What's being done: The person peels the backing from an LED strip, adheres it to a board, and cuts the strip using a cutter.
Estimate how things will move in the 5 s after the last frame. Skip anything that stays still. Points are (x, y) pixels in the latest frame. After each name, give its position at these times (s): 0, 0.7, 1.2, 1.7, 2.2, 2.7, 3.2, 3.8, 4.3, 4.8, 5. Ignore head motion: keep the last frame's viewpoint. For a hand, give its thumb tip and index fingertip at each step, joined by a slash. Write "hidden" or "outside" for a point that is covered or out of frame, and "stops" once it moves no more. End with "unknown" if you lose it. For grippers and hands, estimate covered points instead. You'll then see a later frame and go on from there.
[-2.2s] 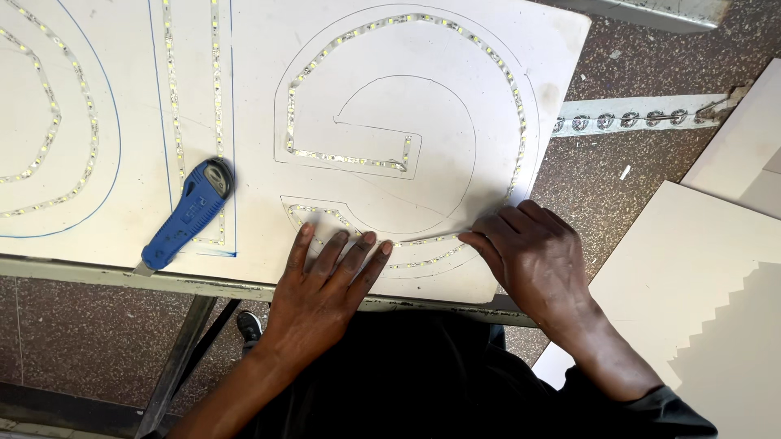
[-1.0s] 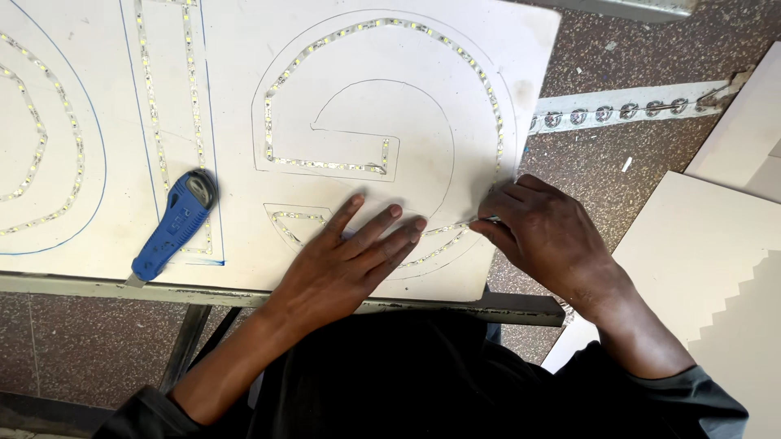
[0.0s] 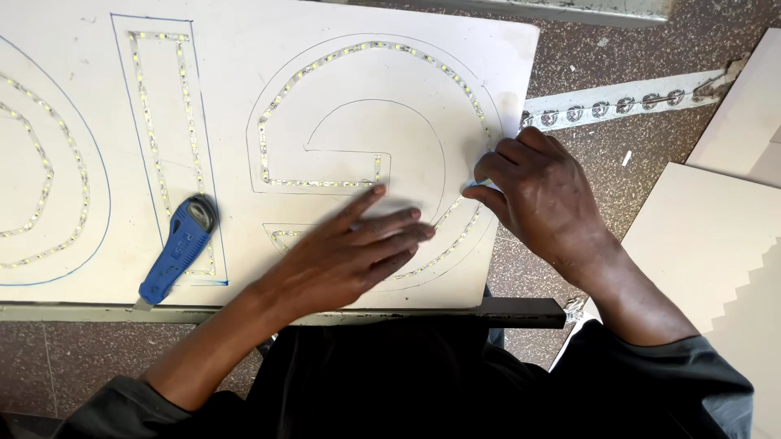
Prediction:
white LED strip: (451, 209) (456, 192) (453, 183) (457, 170) (463, 157) (465, 165) (463, 149) (382, 97) (339, 66) stops
blue backing tape: (473, 184) (479, 157) (471, 144) (460, 140) (449, 117) (496, 155) stops
left hand: (403, 257)/(420, 243) (408, 247)/(423, 237) (418, 233)/(447, 225) (420, 219)/(446, 211) (423, 212)/(445, 198) (426, 206)/(450, 191) (450, 226)/(465, 200) (399, 200)/(385, 175) (448, 226)/(448, 218) (415, 132)/(415, 131) (404, 130)/(403, 131)
right hand: (465, 195)/(488, 179) (468, 174)/(484, 155) (458, 158)/(471, 139) (462, 128)/(467, 124) (419, 59)/(431, 56) (507, 173)/(512, 141) (552, 170)/(546, 165) (438, 126)/(441, 131) (485, 106)/(478, 113) (421, 116)/(421, 121) (410, 118)/(410, 121)

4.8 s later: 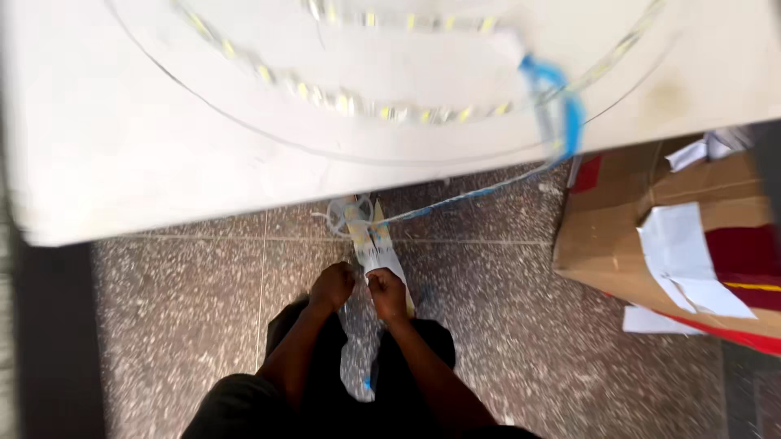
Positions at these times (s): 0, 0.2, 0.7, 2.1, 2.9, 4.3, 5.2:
white LED strip: (488, 27) (488, 27) (488, 27) (488, 27) (488, 27) (772, 39) outside
translucent plastic reel: (349, 215) (349, 215) (339, 229) (363, 367) hidden hidden hidden
blue backing tape: (564, 104) (564, 104) (564, 104) (564, 104) (564, 104) (564, 104) (774, 250)
left hand: (351, 274)/(352, 274) (350, 260)/(348, 260) (335, 239)/(332, 231) (328, 329)/(330, 321) unknown
right hand: (373, 276)/(367, 278) (364, 264)/(362, 265) (360, 255)/(358, 257) (405, 326)/(399, 330) unknown

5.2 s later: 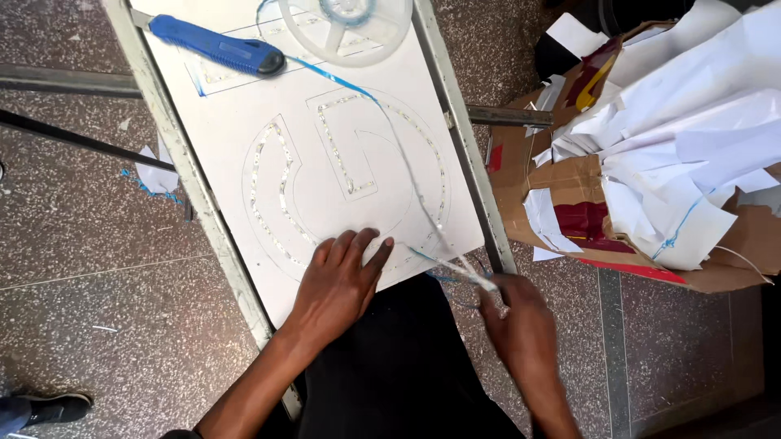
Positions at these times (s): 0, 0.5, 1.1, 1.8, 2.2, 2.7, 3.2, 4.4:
white LED strip: (451, 262) (523, 167) (425, 243) (421, 232) (415, 230) (412, 232) (411, 232) (420, 191)
blue backing tape: (433, 260) (439, 214) (447, 149) (470, 124) (466, 125) (466, 119) (467, 122) (431, 159)
left hand: (375, 270)/(389, 243) (374, 275)/(387, 245) (377, 269)/(389, 243) (380, 263)/(389, 238) (379, 267)/(391, 241) (380, 267)/(394, 237) (379, 268)/(397, 240) (402, 218)/(426, 204)

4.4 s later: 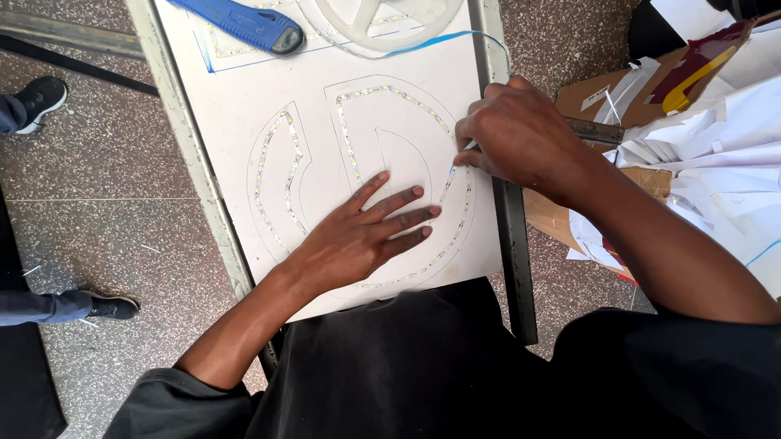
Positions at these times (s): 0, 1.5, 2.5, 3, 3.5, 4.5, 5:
white LED strip: (447, 187) (422, 144) (382, 92) (398, 108) (388, 113) (359, 114) (341, 117)
blue backing tape: (456, 166) (393, 125) (339, 74) (394, 107) (370, 109) (323, 114) (298, 122)
left hand: (406, 237)/(435, 228) (404, 248)/(437, 174) (389, 160)/(402, 126) (391, 97)/(365, 89) (373, 107)/(338, 115) (273, 90)/(309, 85) (247, 98)/(280, 99)
right hand: (461, 165)/(471, 154) (373, 105)/(379, 104) (367, 35)/(345, 30) (415, 158)/(411, 124) (404, 163)/(412, 113) (392, 158)/(403, 105) (387, 152)/(393, 109)

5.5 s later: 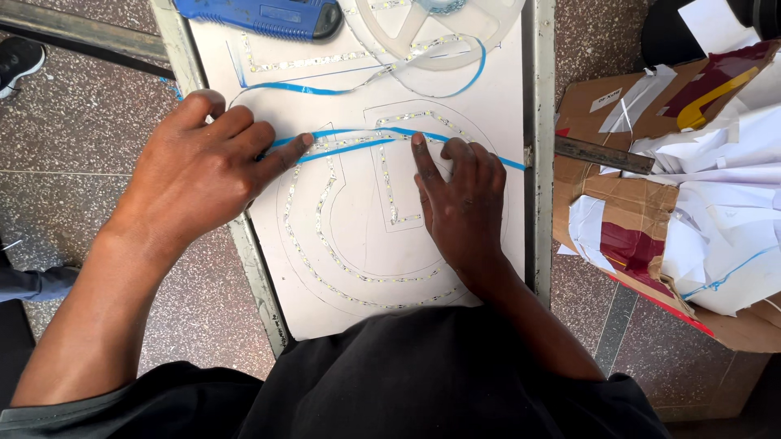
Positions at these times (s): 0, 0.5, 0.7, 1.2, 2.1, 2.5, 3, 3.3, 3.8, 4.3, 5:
white LED strip: (372, 141) (376, 133) (372, 136) (364, 146) (388, 136) (389, 138) (401, 148) (402, 146) (402, 146) (395, 161) (400, 170)
blue backing tape: (330, 152) (328, 138) (323, 142) (328, 162) (265, 166) (389, 153) (326, 166) (404, 158) (396, 163) (389, 167) (386, 189)
left hand: (263, 133)/(306, 130) (266, 113)/(292, 121) (269, 119)/(287, 128) (277, 164)/(294, 158) (361, 139)/(368, 130) (377, 157)/(379, 146) (394, 165)/(396, 159) (400, 165)/(402, 155) (395, 176)/(403, 146) (364, 155)/(403, 123) (356, 154)/(402, 131)
right hand: (424, 172)/(420, 137) (462, 169)/(445, 131) (456, 164)/(442, 133) (443, 162)/(420, 132) (435, 162)/(403, 131) (434, 162)/(400, 131) (435, 166)/(402, 132) (434, 166)/(402, 133) (399, 167)/(406, 150) (401, 170)/(408, 167) (425, 178)/(431, 172)

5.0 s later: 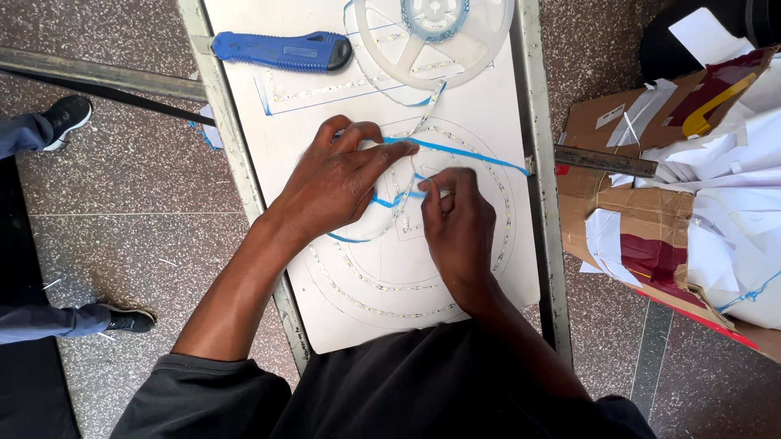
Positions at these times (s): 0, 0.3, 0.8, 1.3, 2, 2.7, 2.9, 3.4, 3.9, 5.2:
white LED strip: (409, 180) (411, 173) (407, 170) (406, 175) (403, 166) (409, 176) (416, 174) (420, 186) (423, 198) (426, 197)
blue backing tape: (397, 199) (407, 196) (402, 193) (404, 191) (402, 189) (402, 195) (413, 195) (425, 227) (412, 227) (412, 227)
left hand: (368, 168)/(408, 144) (386, 164)/(414, 149) (384, 152)/(408, 153) (382, 154)/(408, 156) (391, 155)/(400, 153) (372, 154)/(406, 145) (360, 157)/(405, 148) (351, 159)/(406, 145) (397, 156)/(417, 139) (386, 175)/(408, 161)
right hand: (432, 187)/(437, 181) (425, 174)/(425, 164) (416, 166)/(414, 169) (423, 171)/(416, 172) (415, 167)/(415, 172) (419, 182)/(427, 194) (426, 190)/(434, 204) (448, 261)/(457, 275) (435, 236)/(461, 221) (436, 244)/(431, 215)

